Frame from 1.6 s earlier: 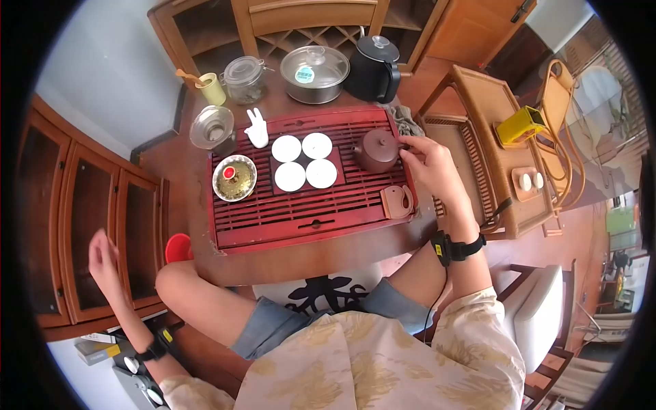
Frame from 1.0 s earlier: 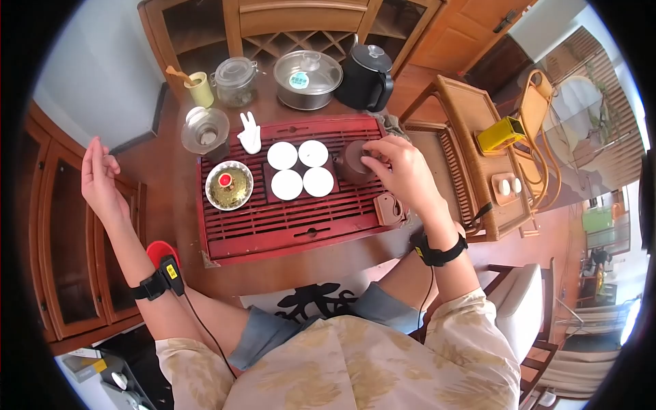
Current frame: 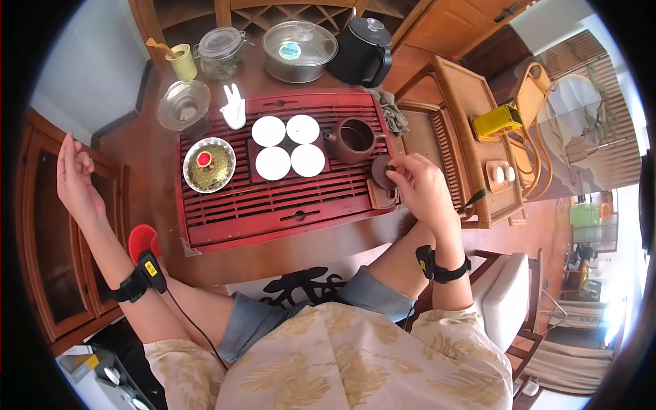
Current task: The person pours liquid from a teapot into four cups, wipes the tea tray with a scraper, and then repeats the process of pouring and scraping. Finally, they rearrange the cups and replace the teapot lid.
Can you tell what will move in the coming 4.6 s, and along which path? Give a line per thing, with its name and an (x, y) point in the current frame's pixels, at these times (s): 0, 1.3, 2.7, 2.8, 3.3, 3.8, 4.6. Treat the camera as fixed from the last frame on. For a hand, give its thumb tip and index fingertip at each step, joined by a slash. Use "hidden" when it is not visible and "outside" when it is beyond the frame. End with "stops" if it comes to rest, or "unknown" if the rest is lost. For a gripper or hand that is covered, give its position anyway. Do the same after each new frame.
brown clay teapot lid: (385, 171) (351, 177) stops
small white teacup: (308, 161) (309, 160) (375, 121) (371, 121) (349, 154) (311, 186) (311, 187)
right hand: (393, 174)/(395, 166) (305, 176)/(314, 137) (385, 136)/(369, 103) (384, 136)/(364, 105) (338, 174)/(348, 133) (308, 201)/(309, 161) (301, 145)/(303, 107)

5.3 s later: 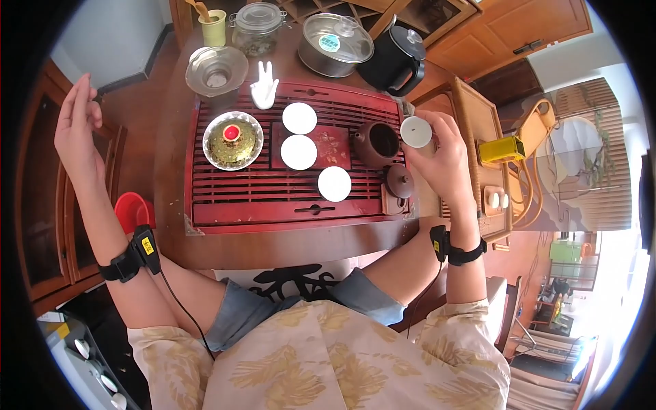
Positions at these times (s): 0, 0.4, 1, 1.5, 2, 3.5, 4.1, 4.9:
small white teacup: (415, 132) (413, 128) (405, 135) (382, 178) (363, 187) stops
small white teacup: (299, 118) (299, 118) (299, 118) (299, 118) (299, 118) (416, 118) (408, 130) (347, 117)
right hand: (411, 144)/(418, 114) (418, 143)/(412, 110) (396, 149)/(408, 116) (379, 194)/(385, 157) (378, 176)/(383, 143) (407, 132)/(417, 99) (417, 145)/(408, 112) (350, 136)/(346, 97)

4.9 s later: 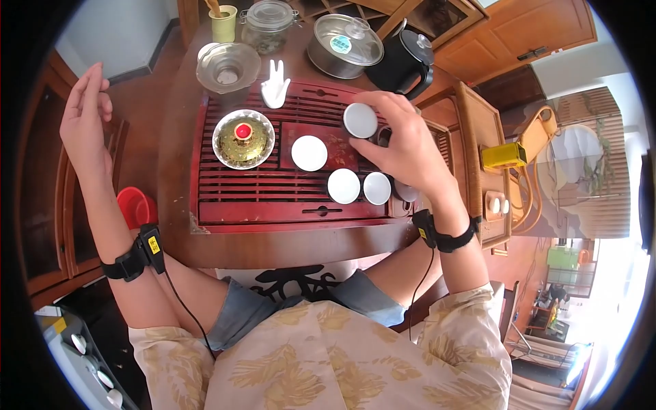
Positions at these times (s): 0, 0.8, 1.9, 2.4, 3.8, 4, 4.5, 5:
small white teacup: (343, 186) (343, 186) (343, 186) (343, 186) (343, 186) (343, 186) (332, 176) (309, 164)
small white teacup: (360, 120) (336, 128) stops
small white teacup: (310, 153) (310, 153) (426, 135) (424, 130) (304, 128) stops
right hand: (361, 139)/(359, 100) (319, 166)/(317, 118) (422, 146)/(428, 117) (431, 143)/(426, 112) (311, 150)/(316, 102) (337, 189)/(343, 141) (332, 192)/(331, 149) (307, 180)/(320, 137)

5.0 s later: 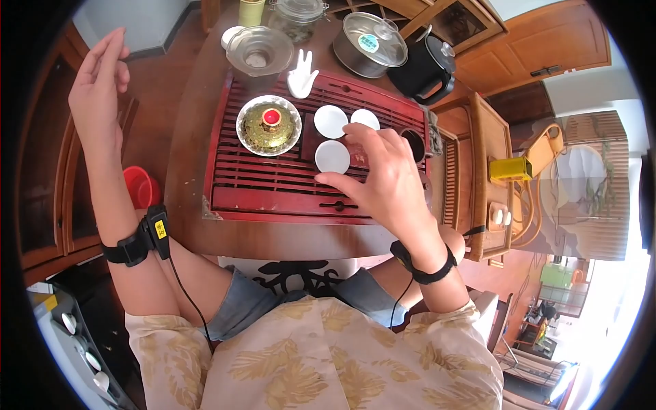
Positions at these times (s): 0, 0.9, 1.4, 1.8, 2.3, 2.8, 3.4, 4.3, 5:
right hand: (330, 174)/(349, 132) (368, 178)/(384, 143) (364, 179)/(382, 145) (350, 185)/(374, 143) (333, 174)/(349, 135) (328, 130)/(336, 100) (321, 124)/(330, 97) (340, 172)/(359, 137) (384, 177)/(405, 155)

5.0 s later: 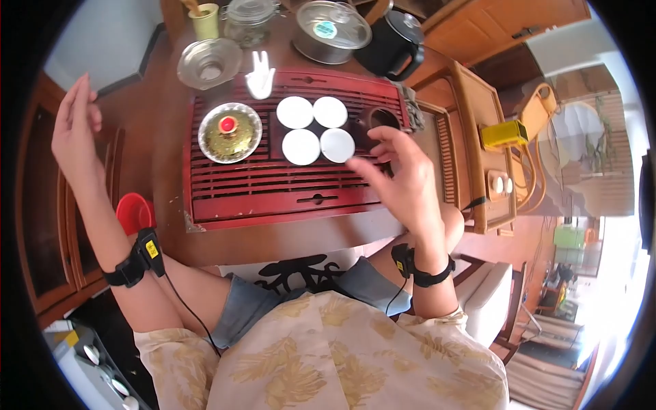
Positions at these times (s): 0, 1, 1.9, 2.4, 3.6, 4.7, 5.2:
brown clay teapot lid: hidden (406, 129) (385, 125) (385, 125) (411, 128) (440, 124) (388, 91)
brown clay teapot: (377, 126) (377, 126) (377, 126) (382, 131) (407, 133) (436, 129) (390, 97)
right hand: (355, 163)/(374, 135) (417, 134)/(423, 130) (413, 121)/(414, 112) (411, 135)/(410, 127) (434, 133)/(420, 131) (468, 123)/(439, 108) (409, 73)/(392, 72)

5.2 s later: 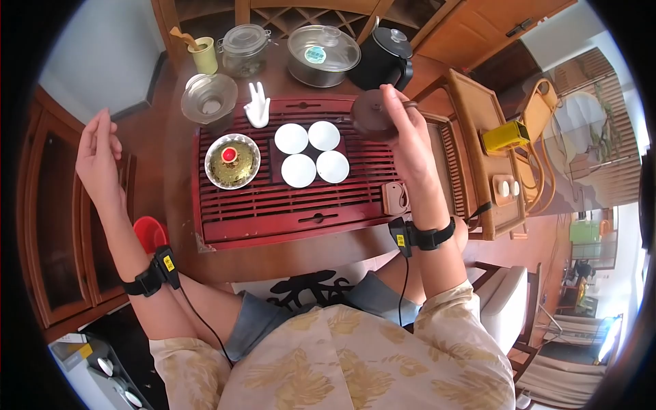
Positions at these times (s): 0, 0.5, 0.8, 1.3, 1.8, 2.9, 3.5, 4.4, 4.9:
brown clay teapot lid: (375, 110) (348, 116) (345, 116) (361, 103) (359, 97) (351, 105) (349, 107) (357, 127) (354, 125)
brown clay teapot: (376, 116) (359, 115) (357, 115) (372, 103) (369, 98) (364, 104) (362, 105) (373, 126) (370, 124)
right hand: (391, 90)/(379, 91) (339, 106)/(365, 89) (338, 106)/(363, 88) (363, 86)/(377, 74) (361, 80)/(374, 69) (338, 94)/(364, 73) (337, 98)/(364, 74) (346, 141)/(367, 92) (336, 132)/(367, 86)

